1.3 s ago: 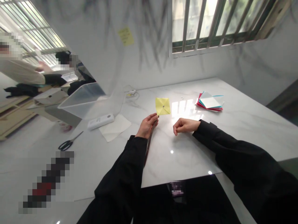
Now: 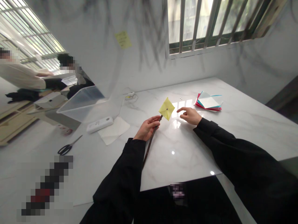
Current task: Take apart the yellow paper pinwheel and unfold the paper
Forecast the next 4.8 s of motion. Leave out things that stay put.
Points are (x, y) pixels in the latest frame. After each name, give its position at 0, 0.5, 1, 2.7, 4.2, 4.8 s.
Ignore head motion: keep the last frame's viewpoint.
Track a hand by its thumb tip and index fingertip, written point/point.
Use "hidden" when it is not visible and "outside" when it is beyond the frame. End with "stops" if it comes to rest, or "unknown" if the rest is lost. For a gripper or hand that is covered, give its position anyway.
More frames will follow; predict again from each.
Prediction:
yellow pinwheel paper: (167, 109) (168, 110) (168, 110) (168, 110) (150, 105) (154, 109)
brown wooden stick: (151, 142) (151, 141) (151, 142) (152, 143) (171, 137) (175, 145)
small metal pin: (167, 109) (168, 110) (169, 110) (168, 110) (150, 105) (154, 109)
left hand: (161, 123)/(160, 117) (162, 124)/(161, 118) (162, 124)/(161, 118) (162, 123)/(161, 117) (157, 120)/(154, 113) (153, 112)/(154, 111)
right hand: (182, 116)/(178, 113) (182, 123)/(179, 125) (183, 117)/(179, 112) (191, 215)/(186, 217) (164, 129)/(163, 134) (167, 136)/(167, 142)

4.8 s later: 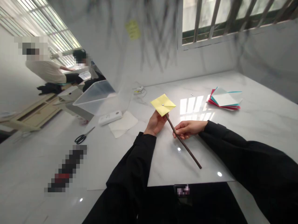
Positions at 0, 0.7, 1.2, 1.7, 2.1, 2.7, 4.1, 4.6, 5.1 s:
yellow pinwheel paper: (163, 105) (171, 107) (174, 105) (172, 108) (174, 111) (176, 113) (168, 109) (162, 106) (165, 107)
brown wooden stick: (183, 142) (183, 149) (186, 134) stops
small metal pin: (163, 105) (171, 108) (174, 105) (172, 109) (174, 111) hidden hidden hidden hidden
left hand: (161, 108)/(163, 106) (170, 107)/(171, 105) (166, 107)/(165, 107) (173, 109)/(170, 107) (176, 111)/(172, 108) (179, 112)/(176, 111) (167, 109)/(165, 108) (159, 106)/(159, 107) (158, 105)/(160, 107)
right hand: (176, 134)/(175, 139) (177, 110)/(177, 110) (179, 108)/(180, 109) (176, 112)/(177, 111) (178, 109)/(179, 108) (177, 114)/(177, 114) (184, 113)/(182, 114) unknown

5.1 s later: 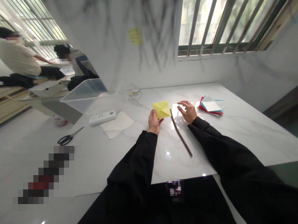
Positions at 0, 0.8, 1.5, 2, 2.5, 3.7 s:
yellow pinwheel paper: (162, 110) (167, 109) (170, 109) (169, 111) (169, 113) (111, 125)
left hand: (155, 108)/(157, 109) (162, 109)/(162, 110) (162, 113)/(160, 110) (161, 113)/(159, 107) (161, 111)/(161, 108) (126, 125)/(122, 121)
right hand: (178, 107)/(177, 103) (181, 112)/(175, 111) (180, 111)/(176, 104) (177, 110)/(176, 106) (178, 111)/(176, 105) (180, 104)/(173, 110)

